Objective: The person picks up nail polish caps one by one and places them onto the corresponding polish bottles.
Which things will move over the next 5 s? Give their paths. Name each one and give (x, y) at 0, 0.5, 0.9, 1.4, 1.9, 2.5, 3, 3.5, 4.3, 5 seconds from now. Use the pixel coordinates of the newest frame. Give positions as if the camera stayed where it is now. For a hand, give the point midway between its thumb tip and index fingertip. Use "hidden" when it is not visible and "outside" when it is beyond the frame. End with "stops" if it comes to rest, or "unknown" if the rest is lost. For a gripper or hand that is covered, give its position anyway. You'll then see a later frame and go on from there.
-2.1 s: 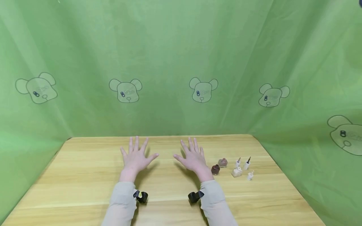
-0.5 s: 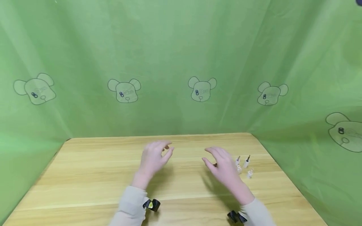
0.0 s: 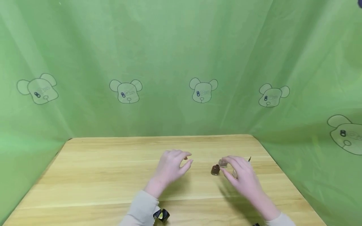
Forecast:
left hand: (200, 157) (213, 168) (222, 177) (233, 182) (241, 181) (245, 175) (246, 173) (247, 171) (248, 172) (248, 177)
right hand: (230, 163) (248, 161) (257, 163) (262, 165) (261, 172) (258, 174) stops

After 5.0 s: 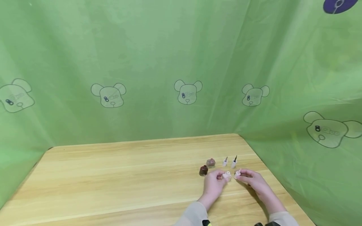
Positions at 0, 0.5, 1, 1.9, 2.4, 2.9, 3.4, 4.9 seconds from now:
cream nail polish bottle: (227, 176) (224, 179) (216, 181) (195, 182) (180, 181) (168, 177) (160, 172) (155, 169)
white cap with cream brush: (238, 175) (236, 175) (233, 177) (216, 183) (205, 187) (191, 186) (180, 178) (166, 165)
left hand: (235, 175) (232, 177) (225, 179) (203, 179) (188, 177) (176, 174) (169, 169) (164, 165)
right hand: (244, 174) (244, 174) (240, 175) (224, 182) (213, 186) (199, 184) (190, 176) (174, 164)

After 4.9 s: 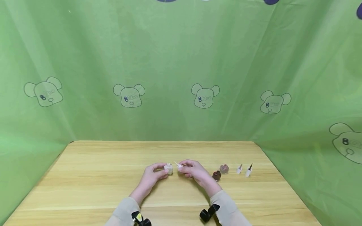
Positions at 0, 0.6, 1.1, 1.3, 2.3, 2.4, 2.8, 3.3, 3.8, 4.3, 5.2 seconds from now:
cream nail polish bottle: (169, 169) (169, 170) (170, 171) (171, 172) (172, 173) stops
left hand: (177, 167) (177, 167) (179, 168) (180, 169) stops

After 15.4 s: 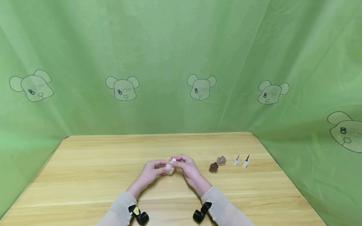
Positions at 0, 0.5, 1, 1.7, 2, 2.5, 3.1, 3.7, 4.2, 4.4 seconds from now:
cream nail polish bottle: (170, 170) (170, 170) (169, 169) (150, 153) (139, 150) (132, 150) (127, 151) stops
white cap with cream brush: (173, 161) (173, 161) (171, 160) (151, 146) (140, 144) (132, 144) (128, 145) (128, 146) (125, 145) (125, 145)
left hand: (178, 165) (178, 165) (178, 164) (158, 151) (148, 149) (140, 148) (135, 148) stops
right hand: (181, 160) (181, 160) (179, 159) (182, 152) (180, 153) (190, 157) (217, 156) (236, 149) (255, 143) (261, 143)

